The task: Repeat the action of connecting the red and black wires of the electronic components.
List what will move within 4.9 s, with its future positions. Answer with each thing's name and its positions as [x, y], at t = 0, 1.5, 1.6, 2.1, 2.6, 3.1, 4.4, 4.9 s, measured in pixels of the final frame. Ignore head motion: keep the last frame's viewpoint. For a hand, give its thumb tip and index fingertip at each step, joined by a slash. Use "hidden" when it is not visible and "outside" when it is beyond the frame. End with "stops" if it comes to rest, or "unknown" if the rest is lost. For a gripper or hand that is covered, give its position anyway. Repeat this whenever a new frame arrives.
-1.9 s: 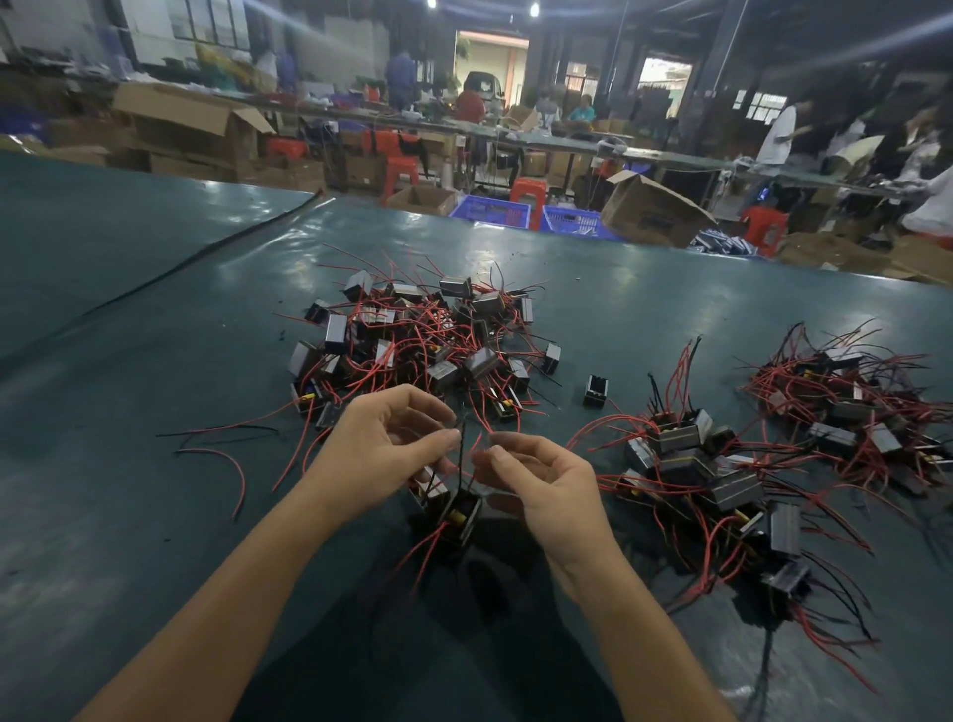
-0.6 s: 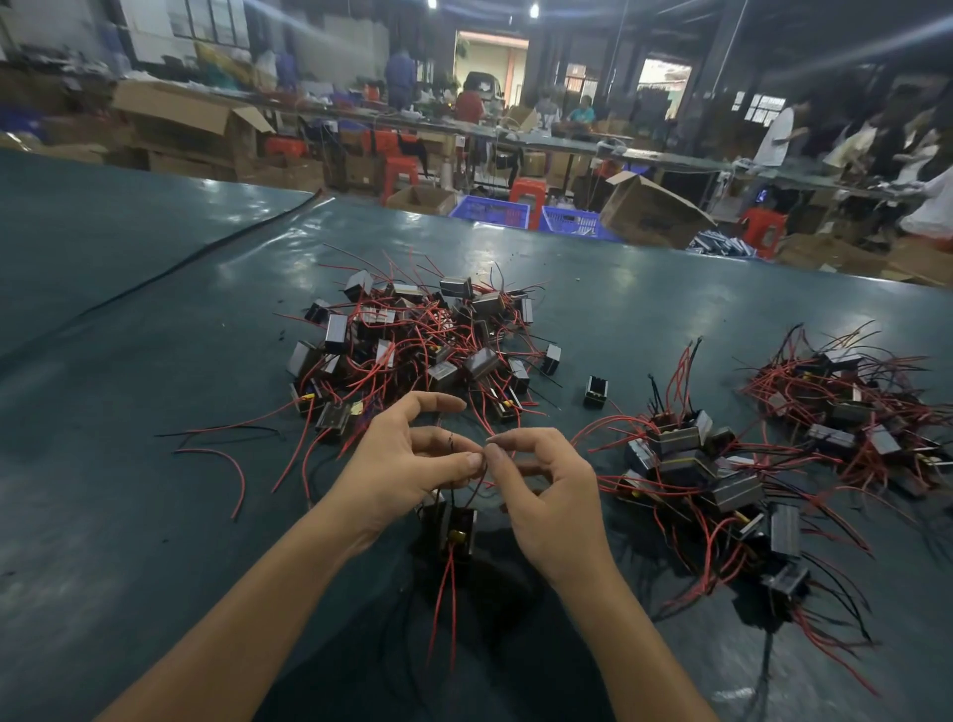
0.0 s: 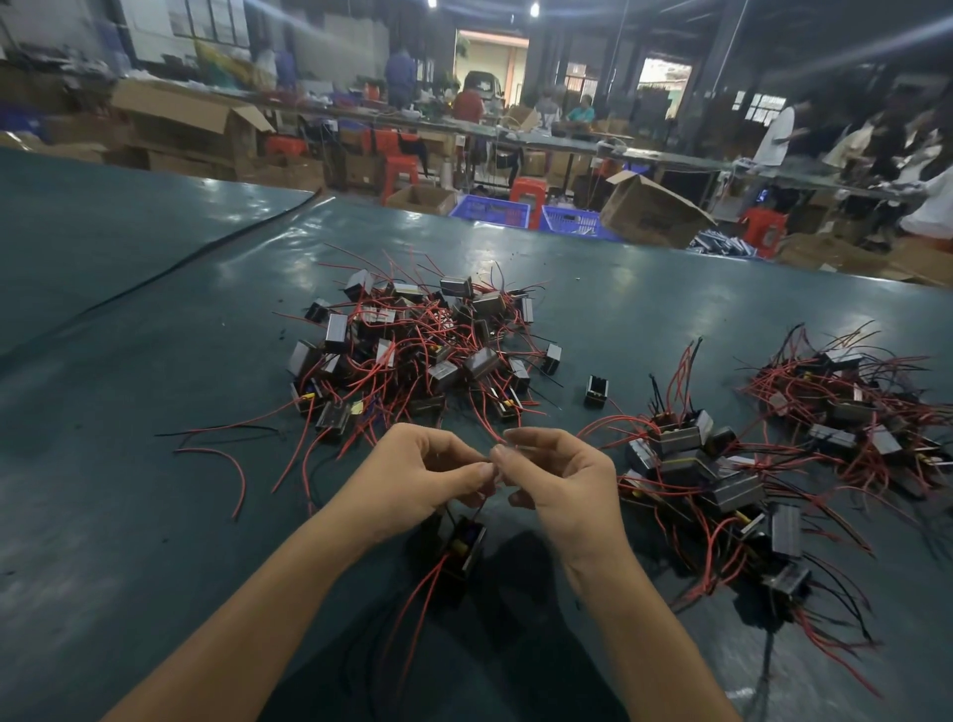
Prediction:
joined black components with red and black wires: [463, 545] [449, 548] [445, 546] [442, 536] [439, 545] [434, 540] [445, 544] [513, 484]
right hand: [494, 454]/[503, 438] [492, 465]/[493, 471] [495, 466]/[498, 481] [493, 458]/[491, 456] [492, 462]/[494, 503] [487, 478]/[489, 473] [492, 462]/[495, 471] [494, 440]/[492, 478]

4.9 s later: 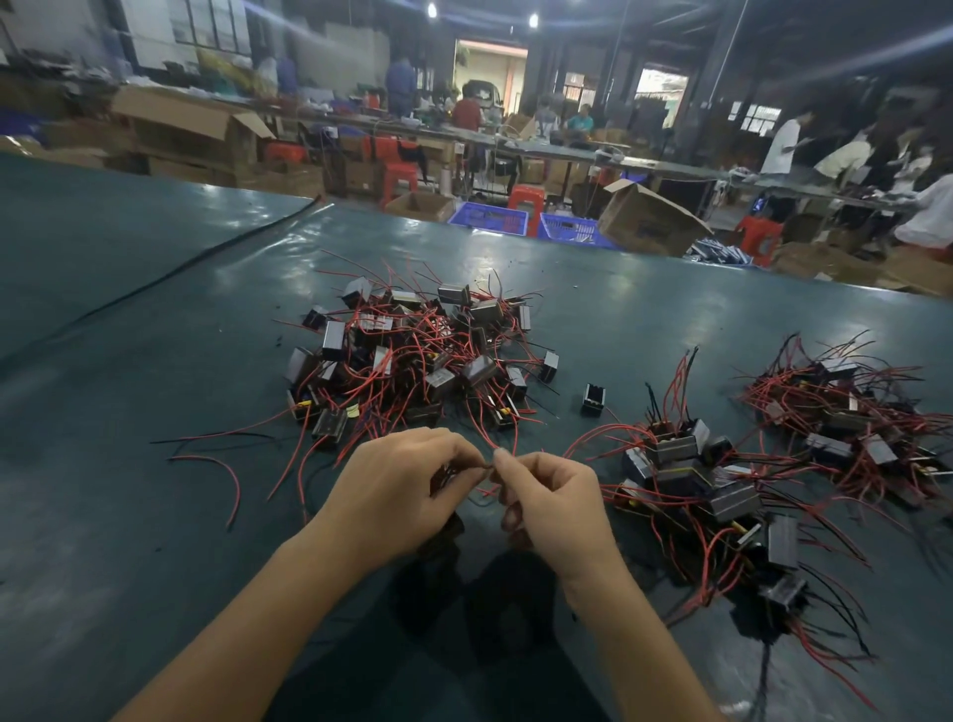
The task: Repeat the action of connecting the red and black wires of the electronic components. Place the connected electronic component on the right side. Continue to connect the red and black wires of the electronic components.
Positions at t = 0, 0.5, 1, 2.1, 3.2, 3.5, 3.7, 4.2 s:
joined black components with red and black wires: [506, 495] [581, 427] [688, 485] stops
black wired component with yellow spot: [329, 426] [335, 425] [339, 425] [433, 474] [430, 506] [455, 531] [457, 527] [454, 519]
grey-sided component with red wires: hidden hidden hidden [510, 503] [535, 512] [523, 526] [512, 540] [521, 530]
left hand: [481, 471]/[481, 466] [414, 392]/[415, 386] [355, 430]/[340, 406] [436, 447]/[406, 443] [414, 419]/[436, 417] [443, 446]/[457, 443] [447, 443]/[457, 440] [432, 430]/[441, 427]
right hand: [490, 449]/[488, 488] [677, 390]/[658, 384] [511, 440]/[551, 381] [520, 444]/[509, 455] [533, 462]/[538, 448] [521, 478]/[525, 462] [521, 468]/[523, 487] [526, 478]/[516, 460]

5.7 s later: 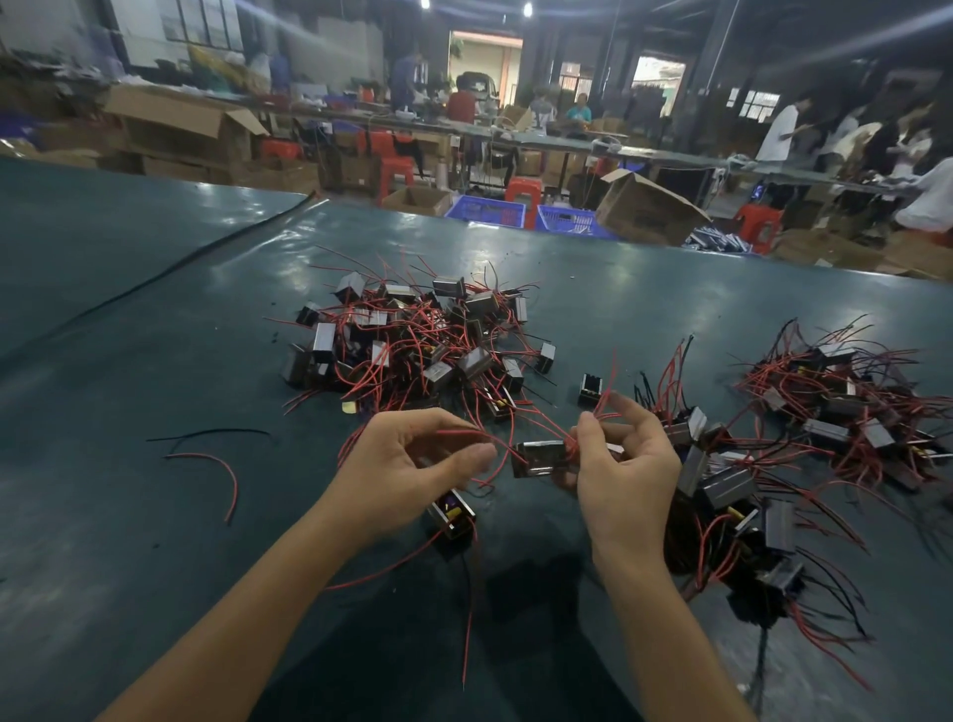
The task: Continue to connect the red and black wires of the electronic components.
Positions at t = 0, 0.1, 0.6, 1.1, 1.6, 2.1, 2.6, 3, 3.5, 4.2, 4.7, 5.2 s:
black wired component with yellow spot: [451, 515] [450, 511] [450, 510] [408, 481] [369, 454] [333, 429] stops
grey-sided component with red wires: [539, 457] [533, 457] [500, 490] [479, 547] [485, 569] [406, 502] [374, 478] [375, 482] [410, 512] [428, 525] [437, 538] [431, 544]
black box component with red and black wires: hidden hidden hidden hidden hidden [493, 402] [501, 369] [535, 387] [505, 488] [505, 520] [501, 528] [497, 538]
open black component with yellow part: [496, 400] [496, 400] [496, 400] [496, 400] [498, 403] [505, 425] [513, 451] [516, 444] stops
left hand: [489, 446]/[491, 448] [478, 423]/[482, 441] [471, 426]/[465, 469] [485, 444]/[485, 482] [509, 468]/[506, 510] [426, 414]/[434, 456] [375, 392]/[387, 425] [382, 393]/[393, 427] [448, 421]/[459, 425] [457, 439]/[453, 438] [463, 427]/[481, 421] [465, 421]/[473, 420]
right hand: [585, 411]/[600, 390] [586, 414]/[603, 391] [559, 462]/[592, 416] [486, 410]/[498, 380] [482, 404]/[500, 390] [486, 401]/[523, 389] [484, 353]/[500, 350] [533, 355]/[519, 359] [513, 470]/[493, 471] [507, 459]/[507, 478] [500, 447]/[491, 428] [493, 465]/[495, 409]

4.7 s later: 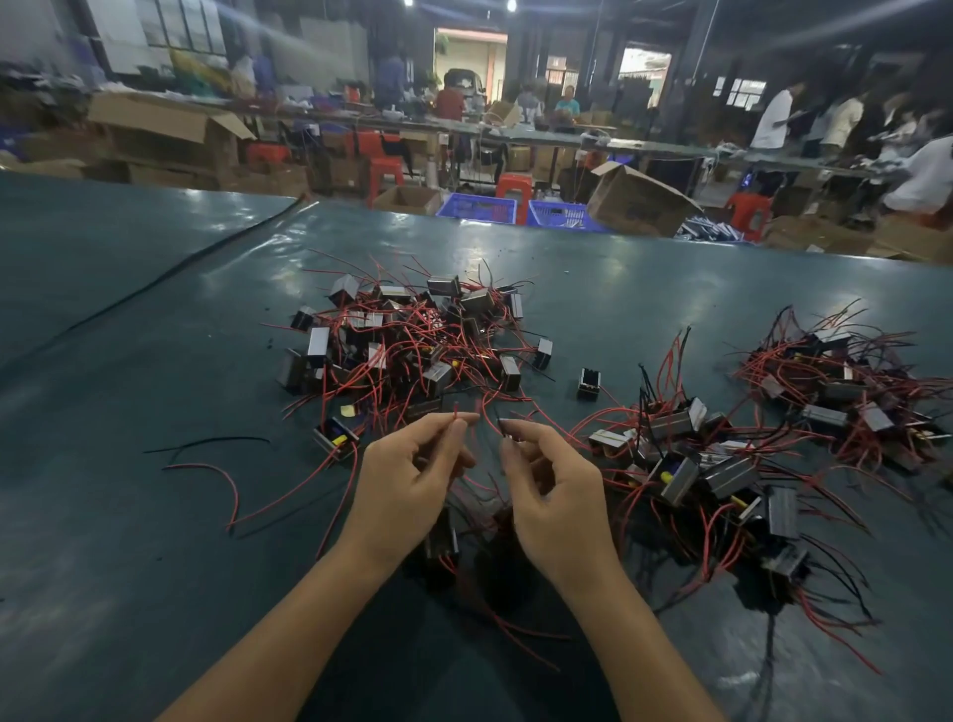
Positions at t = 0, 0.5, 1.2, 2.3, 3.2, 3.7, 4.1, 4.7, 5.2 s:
grey-sided component with red wires: [442, 537] [437, 544] [420, 549] [437, 534] [428, 533] [428, 534] [425, 532] hidden hidden
black box component with red and black wires: [506, 525] [502, 535] [519, 525] hidden hidden hidden [502, 554] [491, 565] [486, 565]
left hand: [464, 425]/[482, 419] [466, 420]/[474, 418] [420, 450]/[411, 448] [486, 429]/[489, 431] [460, 413]/[475, 415] [468, 410]/[481, 414] [475, 418]/[485, 428] [487, 441]/[491, 453] [477, 433]/[481, 450]
right hand: [502, 444]/[492, 425] [496, 462]/[495, 406] [529, 428]/[524, 424] [502, 456]/[479, 431] [495, 458]/[480, 438] [488, 456]/[472, 434] [494, 431]/[488, 395] [491, 428]/[491, 454] [487, 436]/[487, 446]

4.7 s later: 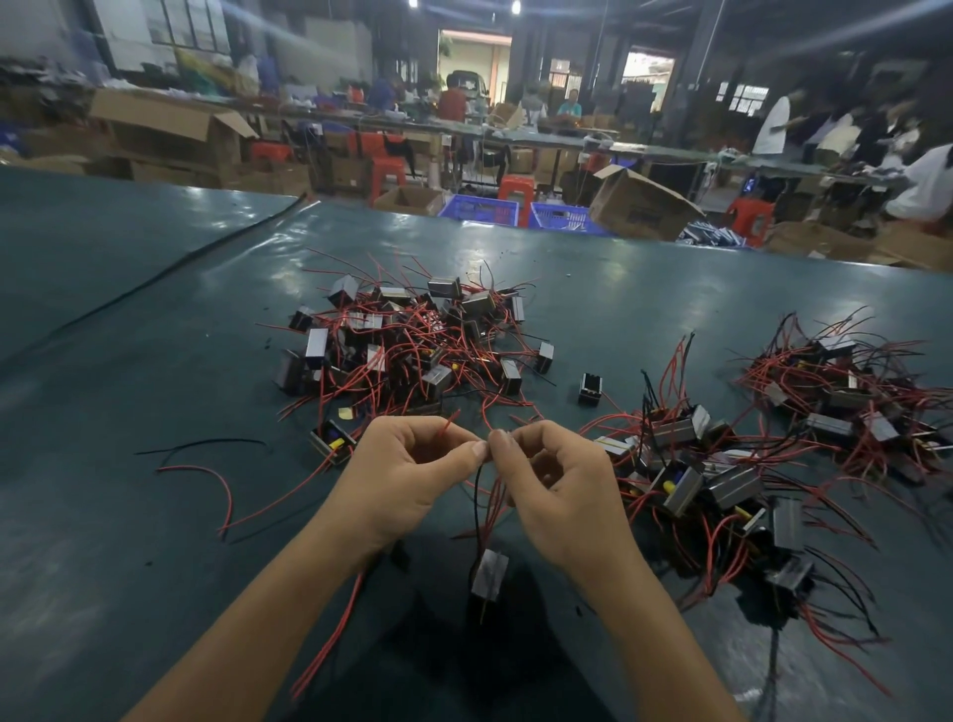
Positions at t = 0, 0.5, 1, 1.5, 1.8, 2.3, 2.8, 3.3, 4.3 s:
black box component with red and black wires: [488, 576] [483, 575] [445, 576] [434, 577] [432, 562] [445, 547] [423, 544] stops
left hand: [486, 447]/[489, 460] [475, 439]/[480, 457] [478, 455]/[481, 472] [503, 474]/[501, 481] [478, 448]/[482, 463] [478, 443]/[482, 459] [486, 468]/[486, 483] [497, 483]/[493, 480] [491, 467]/[485, 464]
right hand: [490, 434]/[490, 460] [486, 442]/[486, 452] [485, 444]/[480, 466] [497, 456]/[507, 496] [484, 453]/[482, 455] [491, 451]/[495, 440] [489, 450]/[485, 467] [497, 455]/[506, 507] [488, 459]/[486, 498]

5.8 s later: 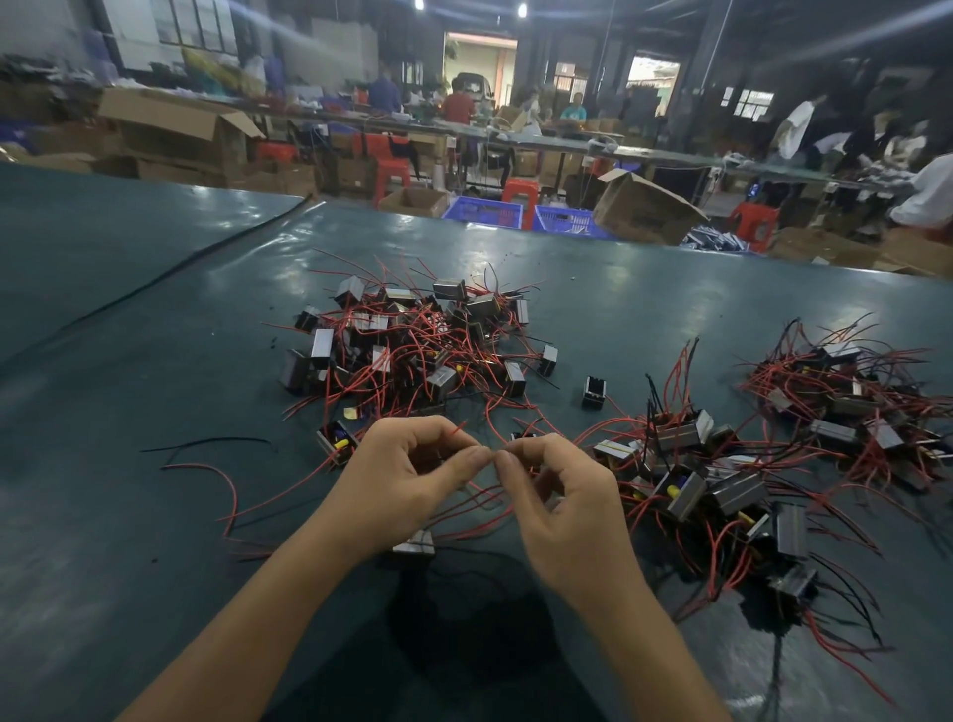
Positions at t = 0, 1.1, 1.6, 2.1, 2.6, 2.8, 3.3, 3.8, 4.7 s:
grey-sided component with red wires: hidden hidden hidden [394, 530] [387, 530] [383, 529] [384, 522] [389, 530] [406, 558]
black box component with red and black wires: [412, 546] [411, 549] [418, 553] [416, 546] [417, 545] [416, 544] [412, 548] [413, 561] [421, 577]
left hand: [488, 454]/[487, 461] [487, 448]/[485, 462] [501, 473]/[502, 478] [457, 419]/[463, 418] [437, 406]/[439, 415] [439, 403]/[439, 416] [411, 384]/[432, 391] [461, 428]/[459, 427] [473, 444]/[478, 453]
right hand: [499, 454]/[494, 462] [493, 462]/[491, 460] [503, 462]/[502, 491] [566, 424]/[546, 451] [497, 475]/[495, 446] [494, 474]/[482, 459] [517, 474]/[525, 420] [497, 469]/[499, 437] [487, 476]/[489, 456]

